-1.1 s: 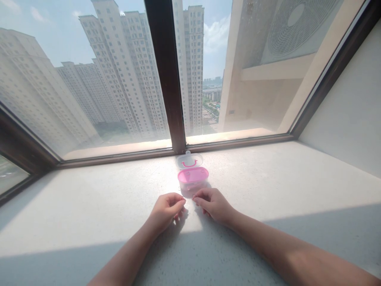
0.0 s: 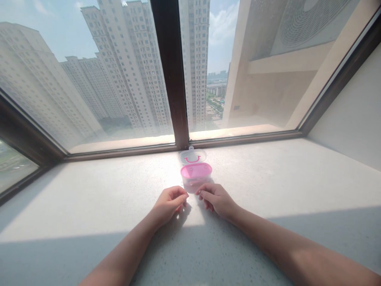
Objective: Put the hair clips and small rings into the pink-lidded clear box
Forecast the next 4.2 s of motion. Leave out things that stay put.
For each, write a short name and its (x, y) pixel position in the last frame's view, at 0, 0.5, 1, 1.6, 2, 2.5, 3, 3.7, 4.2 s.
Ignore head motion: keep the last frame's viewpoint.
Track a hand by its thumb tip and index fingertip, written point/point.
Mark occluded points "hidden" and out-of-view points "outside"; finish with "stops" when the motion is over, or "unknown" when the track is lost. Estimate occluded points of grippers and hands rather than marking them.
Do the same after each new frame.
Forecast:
small reddish elastic ring: (192, 195) (192, 194) (192, 194) (192, 194) (192, 194) (192, 195) (192, 195) (194, 200) (194, 203)
left hand: (189, 195)/(187, 200) (188, 195)/(189, 197) (189, 195)/(189, 199) (189, 195)/(189, 200) (189, 194)/(188, 200) (189, 195)/(189, 200) (189, 195)/(188, 201) (192, 203)/(194, 210) (192, 204)/(191, 210)
right hand: (200, 193)/(198, 197) (201, 194)/(198, 196) (200, 194)/(198, 197) (199, 194)/(199, 197) (198, 193)/(199, 198) (199, 194)/(199, 197) (199, 194)/(198, 198) (197, 200)/(195, 203) (198, 202)/(195, 205)

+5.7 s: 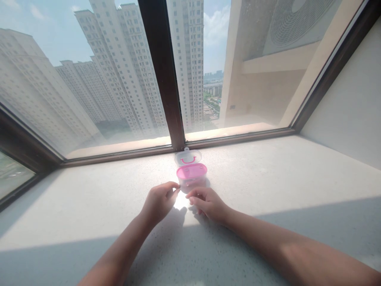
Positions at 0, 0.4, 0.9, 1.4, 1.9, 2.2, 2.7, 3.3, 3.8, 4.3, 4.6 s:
small reddish elastic ring: (180, 188) (184, 172) (187, 174) stops
left hand: (177, 191)/(178, 191) (184, 173)/(183, 176) (185, 175)/(184, 179) (186, 175)/(185, 178) (179, 171)/(177, 175) (170, 186)/(171, 186) (178, 184)/(180, 184) (174, 184)/(175, 187) (175, 182)/(175, 183) (172, 184)/(174, 186) (187, 202)/(190, 206)
right hand: (191, 200)/(187, 201) (191, 200)/(188, 201) (190, 201)/(188, 200) (190, 202)/(188, 200) (191, 201)/(188, 201) (191, 202)/(188, 202) (191, 203)/(187, 202) (191, 203)/(188, 202) (191, 203)/(188, 203) (190, 202)/(188, 202) (191, 205)/(190, 211)

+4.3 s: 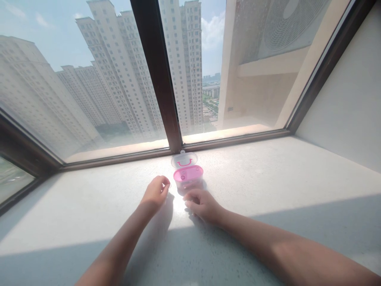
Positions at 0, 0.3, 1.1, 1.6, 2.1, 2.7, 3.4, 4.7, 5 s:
small thin elastic ring: (163, 194) (163, 194) (175, 195) (183, 196) stops
left hand: (169, 186)/(171, 188) (183, 204)/(186, 207) (164, 195)/(164, 198) (184, 197)/(184, 196) (181, 195)/(181, 200) stops
right hand: (186, 204)/(184, 204) (186, 207)/(186, 212) (185, 201)/(189, 208) (186, 196)/(188, 202) stops

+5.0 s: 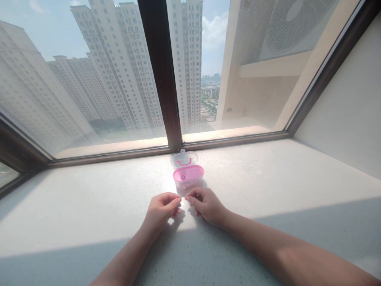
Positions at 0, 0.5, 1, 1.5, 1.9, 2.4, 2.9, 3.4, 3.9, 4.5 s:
small thin elastic ring: (183, 198) (183, 197) (183, 197) (183, 197) (182, 197) (184, 204) (186, 202) (183, 200) (185, 204) (203, 168)
left hand: (182, 198)/(181, 201) (182, 198)/(181, 201) (181, 198)/(181, 201) (181, 198)/(181, 201) (181, 199)/(181, 202) (182, 207)/(186, 208) (183, 206)/(187, 206) (182, 205)/(186, 206) (183, 205)/(186, 206) (182, 203)/(183, 203)
right hand: (187, 197)/(189, 203) (187, 197)/(189, 203) (187, 197)/(189, 203) (188, 197)/(188, 203) (190, 198)/(186, 201) (188, 205)/(185, 213) (188, 203)/(186, 210) (187, 203)/(181, 201) (186, 207)/(189, 209) (205, 169)/(207, 170)

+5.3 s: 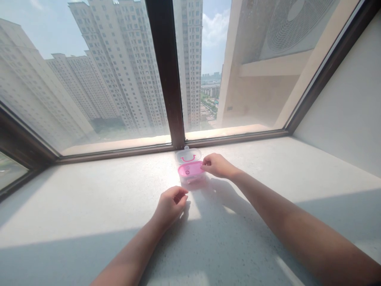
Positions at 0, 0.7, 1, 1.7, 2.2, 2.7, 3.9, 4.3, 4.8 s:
clear box with pink tray and handle: (192, 173) (192, 173) (192, 172) (183, 176) stops
small reddish elastic ring: (188, 172) (188, 172) (188, 172) (177, 177) hidden hidden hidden hidden hidden
left hand: (186, 197)/(188, 195) (168, 166)/(168, 164) (169, 158)/(171, 158) (166, 162)/(169, 158) (163, 164)/(172, 166) (177, 171)/(173, 170) (178, 174)/(183, 169) stops
right hand: (204, 168)/(205, 171) (210, 150)/(204, 153) (205, 151)/(199, 154) (200, 157)/(186, 159) (201, 156)/(192, 162) (190, 168)/(187, 163) (183, 185)/(183, 165) stops

